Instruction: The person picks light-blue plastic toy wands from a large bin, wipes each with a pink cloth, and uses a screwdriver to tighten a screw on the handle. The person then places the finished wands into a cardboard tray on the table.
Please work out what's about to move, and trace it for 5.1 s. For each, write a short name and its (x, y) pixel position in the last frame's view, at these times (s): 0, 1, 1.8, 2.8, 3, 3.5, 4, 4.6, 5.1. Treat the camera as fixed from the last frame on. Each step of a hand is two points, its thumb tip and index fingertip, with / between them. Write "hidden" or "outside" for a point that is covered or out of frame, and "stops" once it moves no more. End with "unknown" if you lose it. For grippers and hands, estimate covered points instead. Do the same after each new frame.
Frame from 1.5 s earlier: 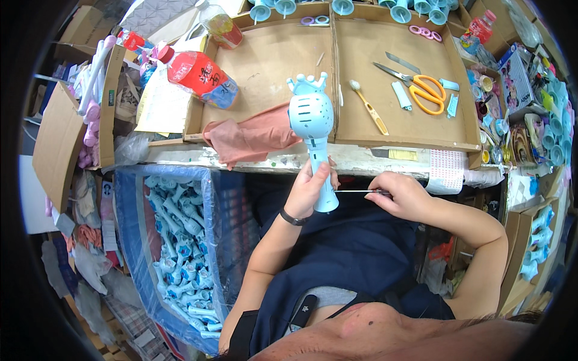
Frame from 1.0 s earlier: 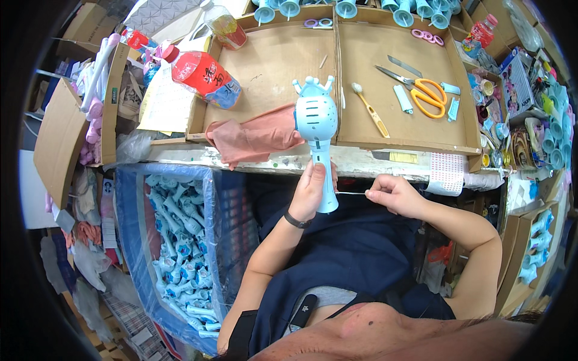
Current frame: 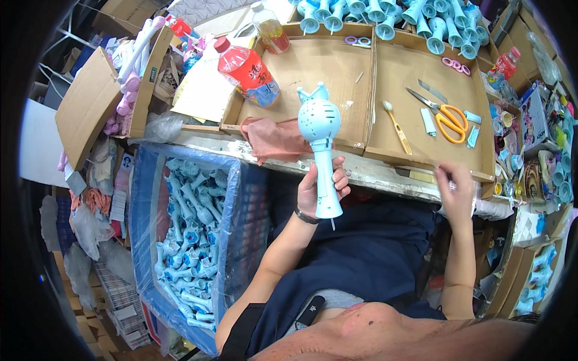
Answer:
light-blue toy wand: (322, 149) (351, 169) (373, 205) (336, 164) (338, 163) (326, 139) outside outside hidden
left hand: (309, 163)/(341, 157) (364, 207)/(361, 187) (363, 215)/(363, 195) (340, 177)/(340, 172) (341, 175)/(343, 170) (333, 157)/(330, 135) (326, 130)/(321, 119) (328, 127)/(324, 120) (332, 129)/(328, 119)
right hand: (434, 174)/(438, 165) (439, 138)/(440, 141) (367, 236)/(369, 158) (361, 166)/(339, 171) (356, 181)/(342, 191) (333, 204)/(331, 185) outside/(374, 7) outside (346, 30)/(345, 23)

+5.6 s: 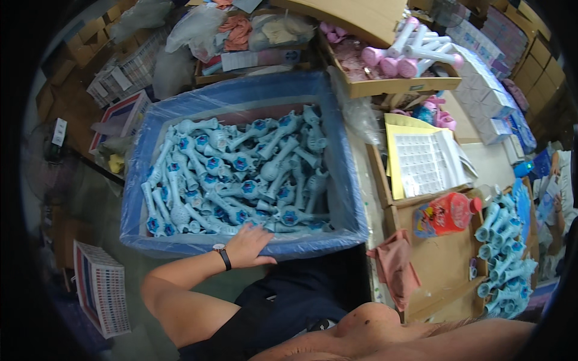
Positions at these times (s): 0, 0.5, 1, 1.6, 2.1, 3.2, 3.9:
left hand: (277, 256)/(275, 236) (271, 265)/(271, 251) (278, 264)/(274, 247) (278, 256)/(267, 241) (279, 255)/(267, 241) (217, 196)/(210, 182) (221, 193)/(211, 186)
right hand: (392, 334)/(407, 320) (397, 335)/(415, 320) (404, 326)/(412, 323) (401, 330)/(420, 316) (398, 309)/(417, 304) (308, 237)/(310, 232) (308, 237)/(309, 233)

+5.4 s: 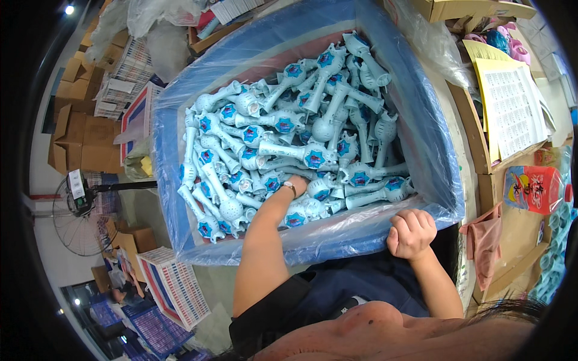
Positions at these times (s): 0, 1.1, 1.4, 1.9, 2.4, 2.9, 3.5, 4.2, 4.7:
light-blue toy wand: (312, 186) (372, 183) (377, 175) (377, 175) (377, 175) (377, 175) hidden hidden hidden
light-blue toy wand: (224, 198) (224, 198) (224, 198) (224, 198) (224, 198) (233, 177) (354, 163) stops
light-blue toy wand: hidden hidden hidden hidden hidden hidden (219, 187) (227, 181) (259, 172)
left hand: (302, 187)/(302, 185) (394, 148)/(387, 144) (271, 154)/(262, 148) (210, 181)/(191, 191) (213, 185)/(200, 181) (231, 158)/(236, 154) (280, 149)/(272, 148) (239, 179)/(225, 182) (256, 152)/(259, 151)

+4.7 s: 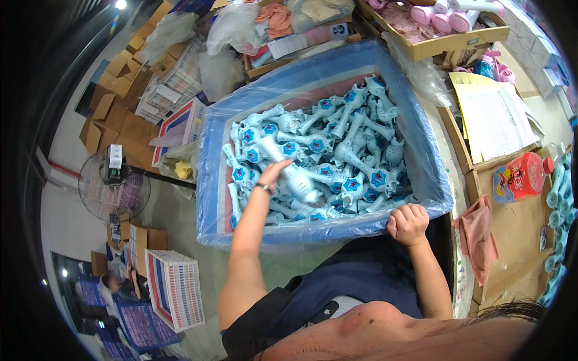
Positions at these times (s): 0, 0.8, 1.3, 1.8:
light-blue toy wand: (290, 174) (371, 141) stops
left hand: (289, 162)/(291, 163) (270, 158)/(265, 159) (250, 150)/(241, 163) (257, 163)/(247, 169)
right hand: (390, 216)/(396, 216) (400, 208)/(405, 215) (397, 206)/(402, 214) (390, 205)/(396, 212)

